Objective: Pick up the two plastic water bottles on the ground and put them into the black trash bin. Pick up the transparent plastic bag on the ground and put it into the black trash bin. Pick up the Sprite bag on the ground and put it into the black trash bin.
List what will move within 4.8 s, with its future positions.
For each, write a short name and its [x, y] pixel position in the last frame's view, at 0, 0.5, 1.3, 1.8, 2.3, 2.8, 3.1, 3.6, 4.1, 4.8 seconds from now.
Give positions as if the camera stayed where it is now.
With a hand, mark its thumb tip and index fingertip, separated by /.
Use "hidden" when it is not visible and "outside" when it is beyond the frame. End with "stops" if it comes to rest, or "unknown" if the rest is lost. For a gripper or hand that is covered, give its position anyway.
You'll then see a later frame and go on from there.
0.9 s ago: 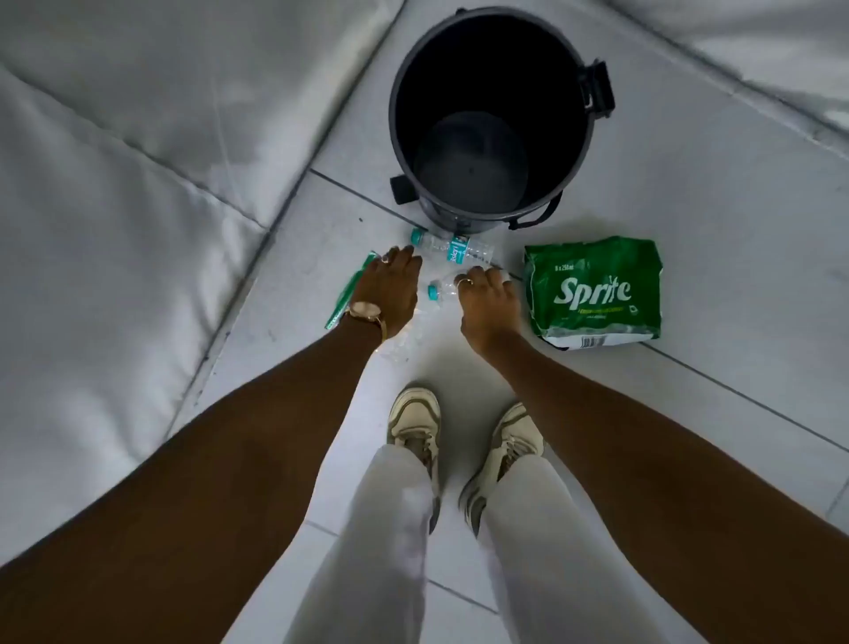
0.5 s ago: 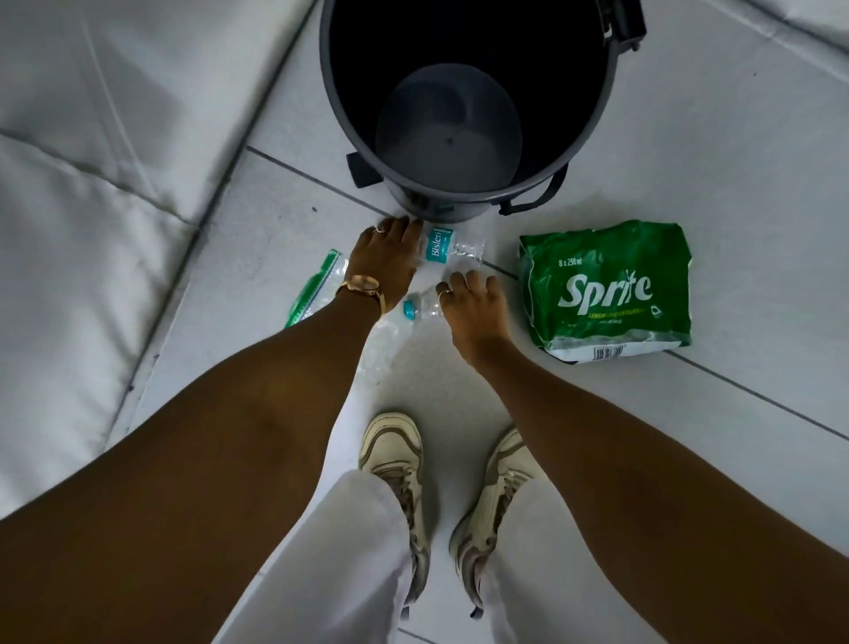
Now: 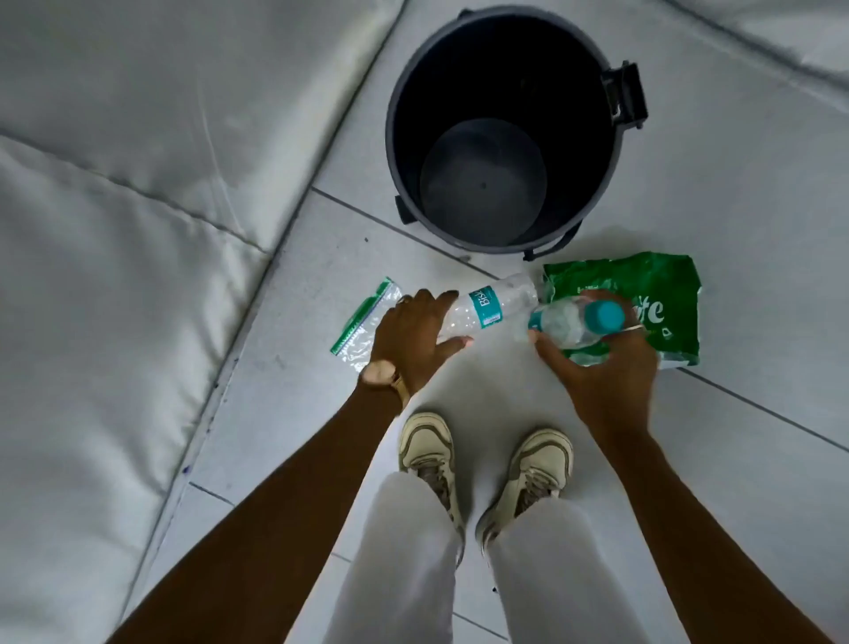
clear water bottle with teal cap: [480, 308] [445, 167] [485, 192] [485, 192] [485, 192] hidden hidden hidden hidden hidden
clear water bottle with teal cap: [572, 321] [525, 160] [467, 201] [467, 201] [467, 201] hidden hidden hidden hidden hidden
transparent zip bag with green seal: [371, 332] [371, 332] [371, 332] [371, 332] [409, 353] [511, 177] [533, 133] [515, 163] [515, 163] hidden
green Sprite bag: [629, 300] [629, 300] [629, 300] [629, 300] [629, 300] [629, 300] [629, 300] [627, 311] [771, 294] [464, 173]
left hand: [470, 337]/[452, 290] [438, 189]/[420, 145] [400, 249]/[369, 200] [380, 350]/[347, 314] [394, 329]/[386, 317] [439, 171]/[446, 160] [474, 111]/[469, 92] [483, 189]/[461, 130] [491, 177]/[476, 109] [412, 190]/[411, 131]
right hand: [541, 327]/[587, 289] [521, 186]/[531, 127] [468, 244]/[484, 201] [423, 345]/[430, 325] [436, 343]/[446, 313] [561, 353]/[550, 336] [585, 341]/[602, 330] [557, 333]/[601, 313] outside [515, 197]/[489, 175]

